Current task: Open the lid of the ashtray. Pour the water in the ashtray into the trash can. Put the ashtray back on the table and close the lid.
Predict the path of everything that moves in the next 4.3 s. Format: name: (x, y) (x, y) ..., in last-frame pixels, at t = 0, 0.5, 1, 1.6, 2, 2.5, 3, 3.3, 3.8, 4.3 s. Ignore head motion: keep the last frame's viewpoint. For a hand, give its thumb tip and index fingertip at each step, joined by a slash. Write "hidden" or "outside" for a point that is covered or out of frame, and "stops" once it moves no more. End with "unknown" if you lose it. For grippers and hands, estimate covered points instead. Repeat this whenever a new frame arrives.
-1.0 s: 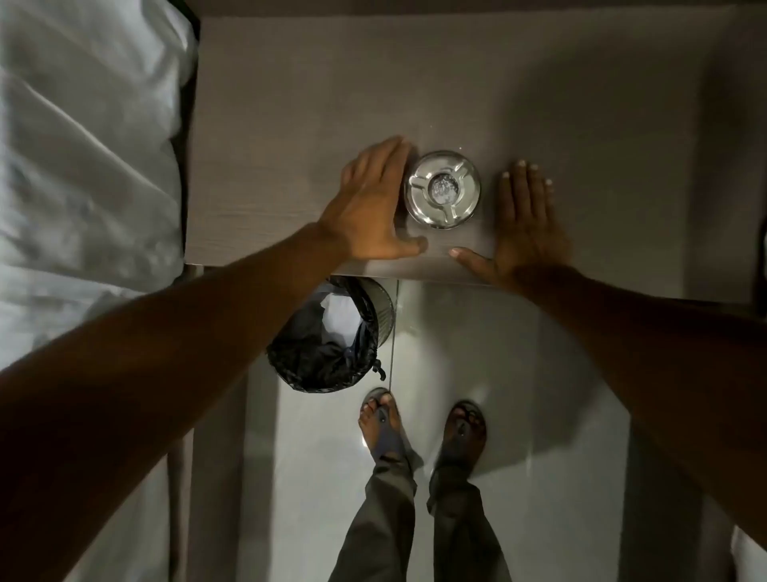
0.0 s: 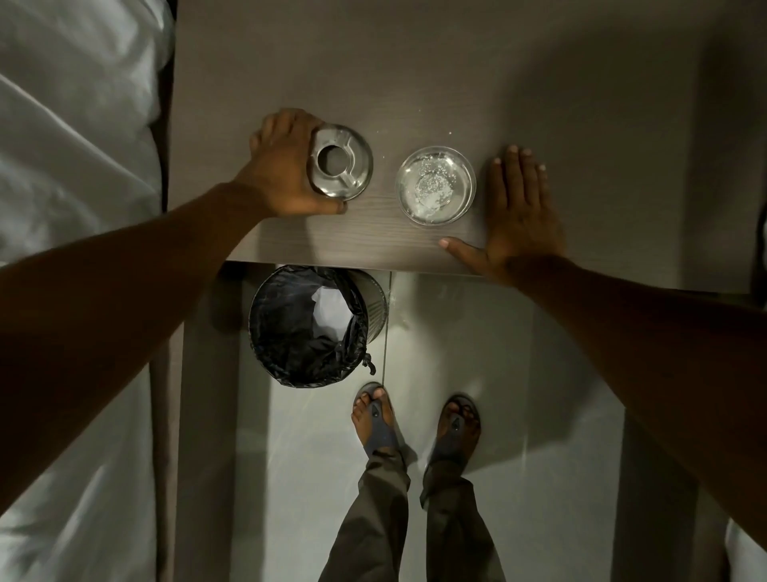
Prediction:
metal ashtray lid with center hole: (336, 161) (342, 161) (342, 161) (342, 161) (342, 161) (342, 161) (342, 161) (342, 161) (346, 163) (423, 165)
round metal ashtray bowl: (436, 186) (435, 184) (327, 284) (324, 320) (333, 316) (327, 316) (432, 168) (422, 164) stops
left hand: (345, 212)/(323, 134) (410, 230)/(420, 212) (299, 306)/(309, 295) (294, 322)/(311, 318) (302, 315)/(311, 313) (298, 309)/(301, 312) (417, 203)/(421, 204) (402, 224)/(403, 174) (366, 212)/(333, 128) (439, 215)/(403, 129)

